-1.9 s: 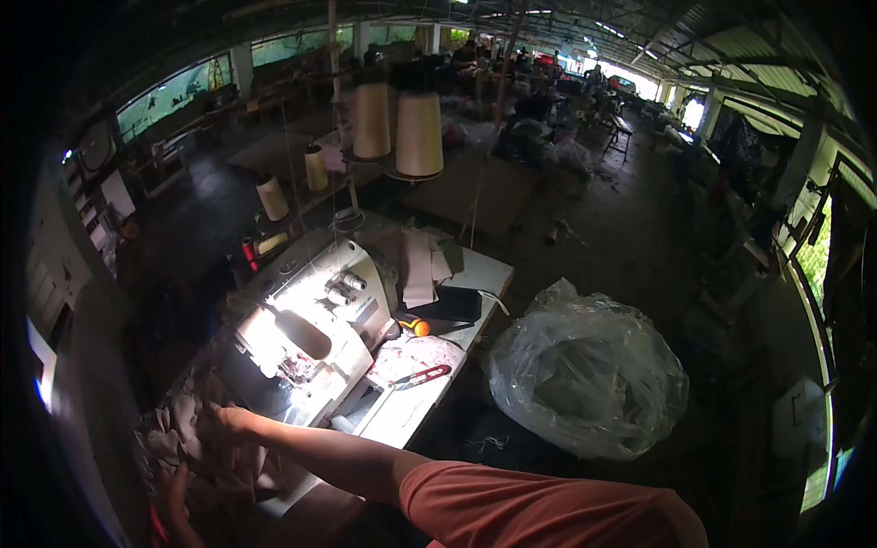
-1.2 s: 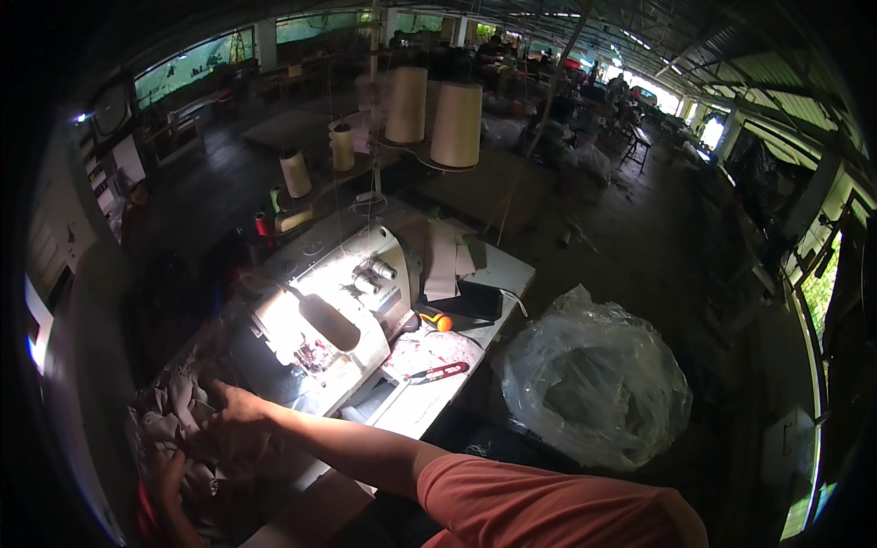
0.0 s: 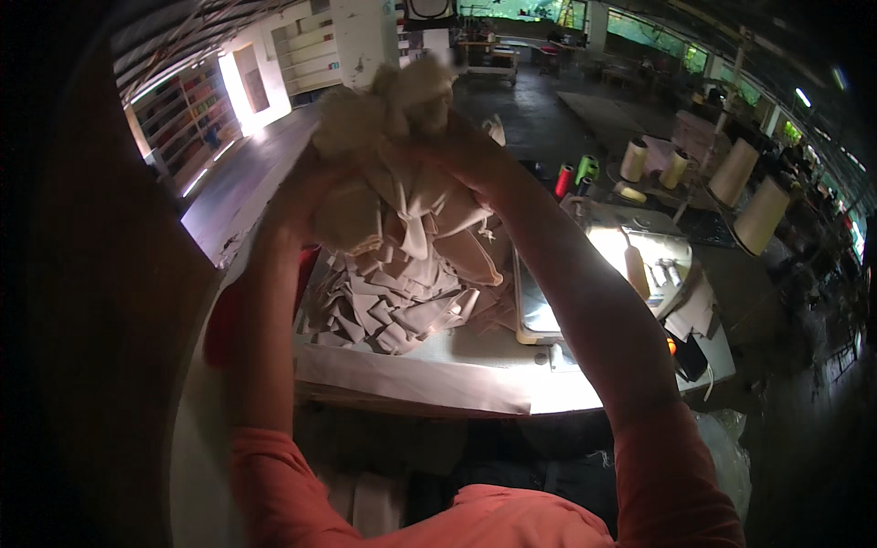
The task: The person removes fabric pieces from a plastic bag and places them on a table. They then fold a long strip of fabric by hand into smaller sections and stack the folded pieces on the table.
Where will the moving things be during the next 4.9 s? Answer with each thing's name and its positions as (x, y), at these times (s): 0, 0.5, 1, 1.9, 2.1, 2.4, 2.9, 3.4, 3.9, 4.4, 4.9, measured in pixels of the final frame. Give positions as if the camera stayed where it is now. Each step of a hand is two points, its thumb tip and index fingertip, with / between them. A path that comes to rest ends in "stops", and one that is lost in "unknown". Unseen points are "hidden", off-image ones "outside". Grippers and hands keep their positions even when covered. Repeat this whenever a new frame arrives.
bunch of beige fabric pieces: (393, 162) (654, 357) (724, 512) (673, 491) (674, 490) (677, 489) (681, 487) (686, 485) (686, 485) hidden hidden
bunch of beige fabric pieces: hidden hidden hidden (485, 272) (485, 272) (492, 266) (480, 270) (458, 219) (555, 169) (724, 502) (662, 492)
left hand: (362, 153)/(362, 128) (679, 296)/(654, 212) (719, 512)/(735, 465) (605, 453)/(623, 429) (419, 335)/(419, 316) (506, 248)/(499, 217) (501, 253)/(499, 235) (471, 202)/(469, 203) (444, 140)/(452, 117) (718, 509)/(745, 467) (603, 529)/(605, 530)
right hand: (390, 145)/(393, 115) (735, 345)/(745, 226) (720, 525)/(724, 517) (659, 502)/(666, 481) (612, 447)/(610, 410) (484, 322)/(492, 306) (464, 302)/(509, 274) (437, 259)/(468, 225) (514, 233)/(543, 181) (692, 534)/(711, 506) (672, 506)/(690, 494)

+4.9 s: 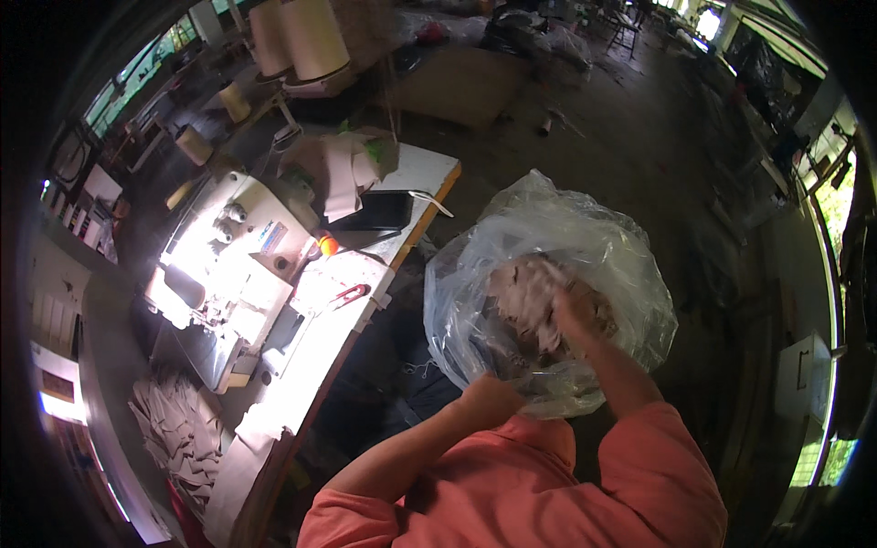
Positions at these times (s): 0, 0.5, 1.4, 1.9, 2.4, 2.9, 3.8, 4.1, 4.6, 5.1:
bunch of beige fabric pieces: (537, 301) (560, 303) hidden hidden hidden hidden (505, 361) hidden hidden hidden
large heap of beige fabric pieces: (178, 432) (178, 432) (176, 447) (181, 424) (177, 424) (155, 429) (149, 413) (501, 314) (544, 314) (533, 306)
left hand: (503, 410)/(508, 406) (333, 453)/(329, 429) (183, 484)/(168, 466) (163, 431)/(137, 425) (157, 419)/(151, 404) (131, 420)/(133, 408) (160, 432)/(158, 392) (461, 325)/(471, 290) (504, 304)/(494, 267) (471, 323)/(458, 284)
right hand: (556, 306)/(560, 279) (545, 295)/(542, 270) (195, 434)/(187, 425) (167, 414)/(159, 378) (184, 430)/(170, 391) (149, 434)/(128, 400) (228, 513)/(163, 424) (531, 371)/(552, 299) (561, 334)/(573, 315) (556, 264)/(577, 242)

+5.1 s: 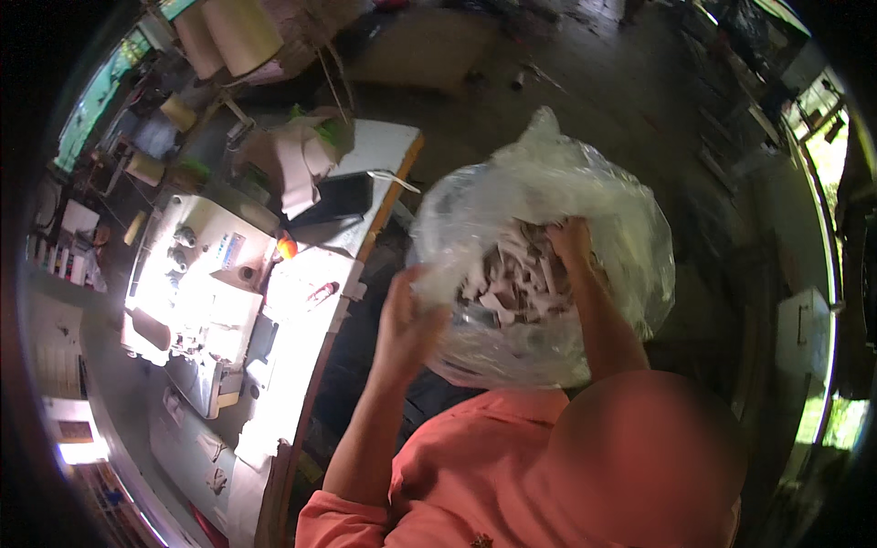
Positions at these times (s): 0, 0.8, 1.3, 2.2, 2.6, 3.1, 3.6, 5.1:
large heap of beige fabric pieces: (521, 274) (508, 259) (504, 264) (497, 273) hidden hidden hidden hidden
clear plastic bag: (544, 260) (524, 255) (576, 208) (552, 261) (517, 296) (482, 276) (457, 299) (527, 284)
few small beige fabric scraps: (203, 441) (203, 441) (203, 441) (203, 441) (203, 441) (228, 450) (223, 449) (507, 299)
left hand: (450, 312)/(432, 269) (402, 278)/(391, 222) (476, 96)/(462, 54) (392, 226)/(372, 180) (406, 340)/(365, 308) (230, 510)/(223, 508) (215, 471)/(209, 454) (510, 339)/(524, 297)
right hand: (541, 228)/(563, 203) (604, 251)/(625, 212) (714, 238)/(717, 226) (732, 231)/(729, 222) (674, 205)/(687, 166) (510, 214)/(497, 182) (455, 265)/(432, 245) (636, 278)/(629, 260)

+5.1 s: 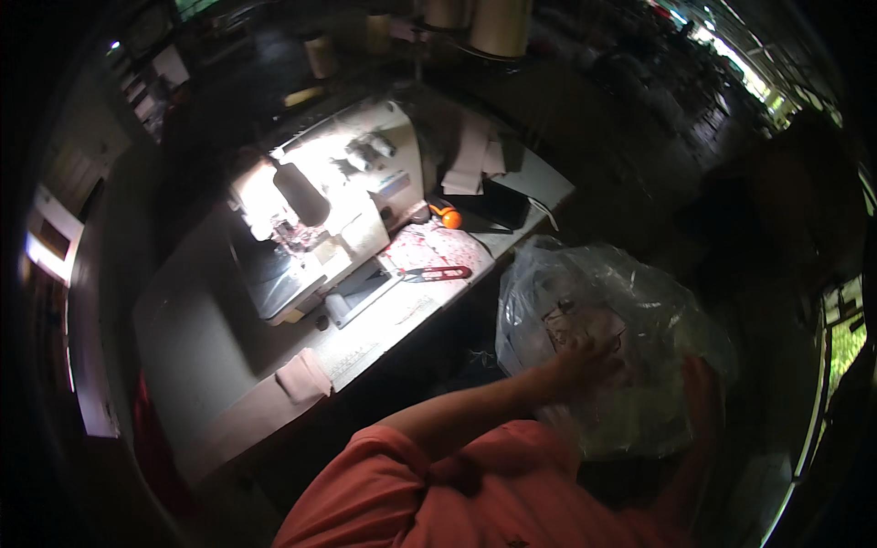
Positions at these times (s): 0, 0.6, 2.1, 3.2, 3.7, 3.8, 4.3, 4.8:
clear plastic bag: (612, 345) (610, 328) hidden hidden hidden hidden hidden (592, 316)
long beige fabric strip: (256, 415) (256, 415) (246, 420) (237, 417) (256, 407) (258, 408) (261, 420) (292, 386)
left hand: (594, 379)/(621, 352) outside (194, 458)/(191, 465) (177, 454)/(169, 465) (200, 452)/(194, 467) (202, 442)/(203, 454) (184, 453)/(173, 458) (269, 439)/(233, 405)
right hand: (689, 371)/(689, 357) (571, 341)/(562, 326) (312, 367)/(268, 354) (314, 373)/(271, 356) (331, 367)/(278, 348) (336, 363)/(280, 346) (338, 364)/(284, 338) (350, 347)/(315, 319)

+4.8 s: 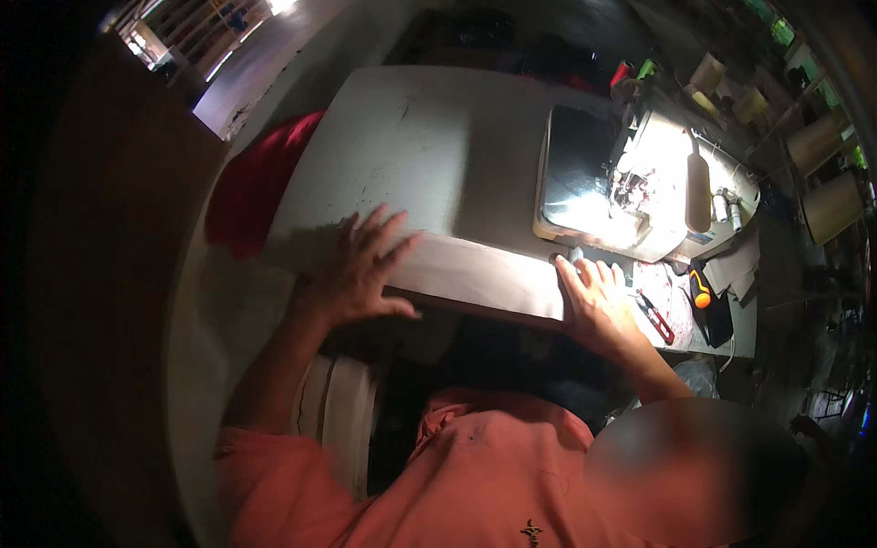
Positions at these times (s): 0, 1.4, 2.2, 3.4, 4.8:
long beige fabric strip: (473, 273) (448, 269) (491, 275) (573, 278) (462, 264)
left hand: (409, 291)/(418, 237) (345, 223)/(340, 218) (574, 337)/(591, 289) (643, 377)/(652, 350) (463, 290)/(494, 281)
right hand: (564, 302)/(566, 255) (544, 300)/(539, 262) (638, 397)/(654, 367) (628, 369)/(639, 347) (587, 261)/(570, 259)

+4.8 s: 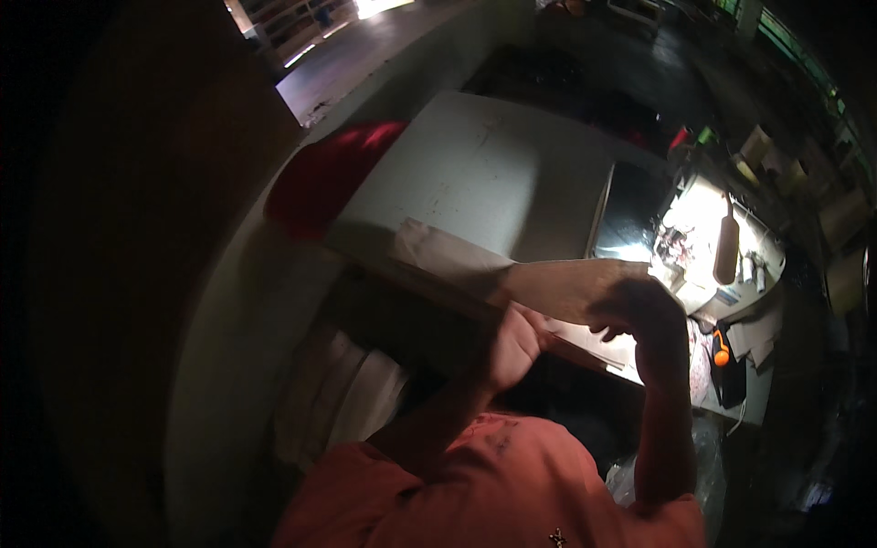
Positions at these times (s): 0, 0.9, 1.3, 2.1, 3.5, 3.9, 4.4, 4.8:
long beige fabric strip: (521, 281) (526, 292) (516, 291) (523, 298) (541, 299) (627, 329) (574, 312) (532, 295)
left hand: (517, 304)/(543, 303) (416, 227)/(421, 205) (625, 363)/(635, 316) (610, 322)/(613, 305) (632, 337)/(623, 327) (688, 430)/(717, 401) (587, 317)/(587, 310) (610, 335)/(607, 333)
right hand: (626, 296)/(612, 293) (639, 341)/(632, 338) (643, 345)/(629, 337) (656, 367)/(647, 361) (635, 379)/(626, 374) (700, 400)/(697, 378) (773, 356)/(773, 354) (689, 383)/(689, 372)

